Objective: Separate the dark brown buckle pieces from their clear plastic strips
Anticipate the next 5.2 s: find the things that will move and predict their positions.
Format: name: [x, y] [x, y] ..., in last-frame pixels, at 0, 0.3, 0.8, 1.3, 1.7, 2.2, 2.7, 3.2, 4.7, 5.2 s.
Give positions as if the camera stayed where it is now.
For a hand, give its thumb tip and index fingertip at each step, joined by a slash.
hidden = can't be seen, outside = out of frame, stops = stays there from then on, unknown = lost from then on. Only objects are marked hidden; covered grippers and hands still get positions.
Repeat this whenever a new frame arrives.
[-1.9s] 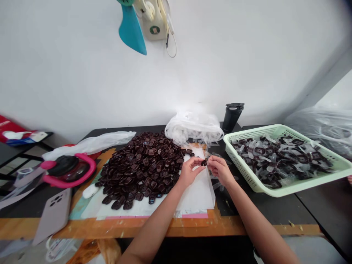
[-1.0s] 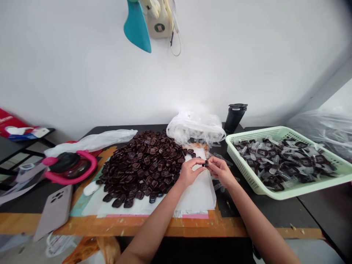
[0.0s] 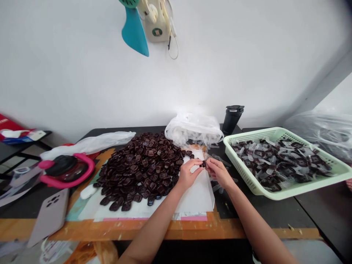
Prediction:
dark brown buckle piece: [202, 164] [202, 164] [201, 164] [202, 165] [199, 164] [198, 163] [197, 162] [198, 162] [198, 163] [194, 165]
clear plastic strip: [206, 162] [206, 162] [205, 161] [205, 162] [203, 160] hidden hidden hidden hidden [198, 166]
left hand: [203, 168]/[203, 165] [203, 169]/[203, 165] [203, 168]/[202, 164] [203, 169]/[202, 163] [201, 167]/[202, 161] [197, 165]/[198, 164] [195, 165]/[197, 165] [197, 166]/[199, 165] [197, 163]/[199, 165] [191, 161]/[193, 162]
right hand: [206, 162]/[209, 169] [205, 163]/[208, 170] [206, 162]/[206, 166] [206, 162]/[205, 163] [203, 164]/[202, 159] [201, 164]/[201, 161] [199, 166]/[201, 166] stops

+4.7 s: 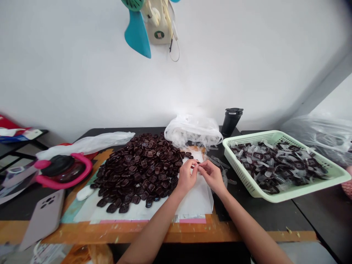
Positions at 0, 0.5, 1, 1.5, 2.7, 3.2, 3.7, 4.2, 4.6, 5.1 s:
left hand: [197, 165]/[199, 167] [191, 163]/[192, 163] [192, 169]/[197, 167] [198, 164]/[199, 157] [202, 167]/[203, 165] [200, 165]/[201, 162] [201, 166]/[199, 163] [203, 168]/[201, 164] [200, 165]/[201, 167] [199, 164]/[200, 169]
right hand: [200, 169]/[199, 168] [201, 170]/[199, 168] [200, 169]/[196, 165] [202, 168]/[199, 164] [205, 167]/[204, 168] [205, 164]/[202, 164] [203, 167]/[204, 169] [204, 166]/[204, 169] [203, 166]/[204, 165] [200, 170]/[198, 164]

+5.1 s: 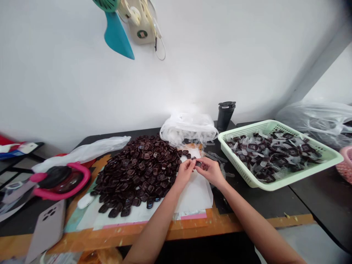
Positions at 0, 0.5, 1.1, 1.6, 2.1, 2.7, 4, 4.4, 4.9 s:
dark brown buckle piece: [194, 158] [194, 158] [194, 158] [194, 158] [194, 158] [191, 167] [204, 173] [192, 158] [193, 158]
clear plastic strip: hidden hidden hidden hidden hidden [203, 155] [202, 155] [202, 154] [196, 162]
left hand: [195, 161]/[197, 166] [189, 159]/[189, 166] [195, 160]/[197, 171] [196, 163]/[193, 171] [188, 162]/[192, 157] [192, 170]/[193, 167] [201, 175]/[206, 171] [192, 161]/[192, 157] [192, 161]/[192, 157]
right hand: [196, 167]/[194, 162] [199, 168]/[195, 161] [199, 169]/[194, 162] [198, 171]/[193, 163] [215, 151]/[211, 146] [207, 158]/[205, 159] [207, 156]/[204, 152] [203, 159]/[201, 160] [199, 165]/[196, 165]

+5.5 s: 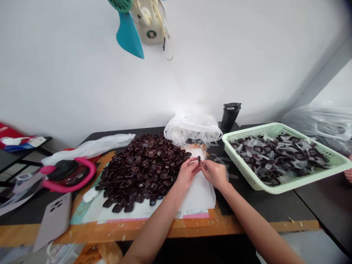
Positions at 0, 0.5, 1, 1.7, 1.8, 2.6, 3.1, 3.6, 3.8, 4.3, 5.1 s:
dark brown buckle piece: [199, 159] [199, 160] [199, 165] [200, 159] [199, 161] [207, 168] [200, 159] [202, 162] stops
left hand: [199, 163]/[197, 159] [199, 162]/[199, 161] [199, 165]/[199, 165] [199, 162]/[200, 158] [199, 162]/[198, 159] [206, 169]/[204, 170] [200, 163]/[199, 161] [203, 165]/[203, 161] [202, 165]/[202, 161] [203, 165]/[201, 162] [200, 162]/[200, 166]
right hand: [203, 165]/[202, 164] [203, 164]/[200, 160] [202, 165]/[196, 161] [203, 161]/[202, 163] [202, 161]/[201, 163] [209, 157]/[209, 159] [204, 162]/[203, 165] [204, 163]/[206, 166] [204, 161]/[205, 164] [205, 160]/[206, 164] [203, 161]/[204, 160]

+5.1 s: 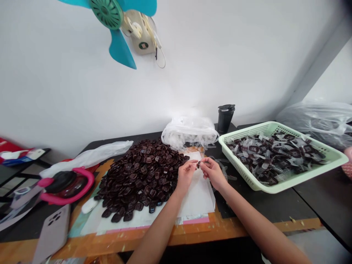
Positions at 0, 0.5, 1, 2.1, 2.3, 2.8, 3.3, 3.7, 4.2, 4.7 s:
dark brown buckle piece: hidden [183, 192] [183, 192] hidden hidden hidden [194, 184] [196, 178] stops
left hand: [197, 165]/[198, 169] [197, 166]/[197, 168] [197, 165]/[197, 163] [196, 164]/[196, 172] [195, 164]/[194, 172] [194, 175]/[194, 175] [196, 181]/[194, 176] [198, 182]/[199, 175] [197, 167]/[195, 160] [192, 162]/[195, 162]
right hand: [200, 164]/[201, 163] [198, 167]/[197, 165] [200, 166]/[200, 167] [198, 171]/[202, 173] [197, 170]/[202, 175] [211, 165]/[208, 163] [206, 171]/[206, 173] [205, 163]/[205, 164] [208, 160]/[203, 162] [204, 163]/[207, 146]

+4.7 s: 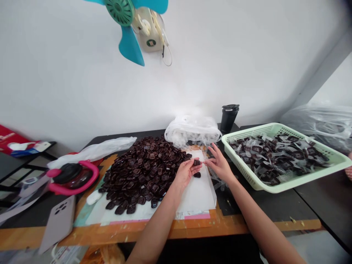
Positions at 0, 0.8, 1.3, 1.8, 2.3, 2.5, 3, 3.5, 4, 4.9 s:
left hand: [195, 159]/[198, 159] [200, 163]/[200, 159] [200, 163]/[197, 160] [201, 164]/[197, 160] stops
right hand: [207, 161]/[210, 145] [205, 162]/[203, 155] [203, 163]/[202, 164] [204, 165]/[203, 167] stops

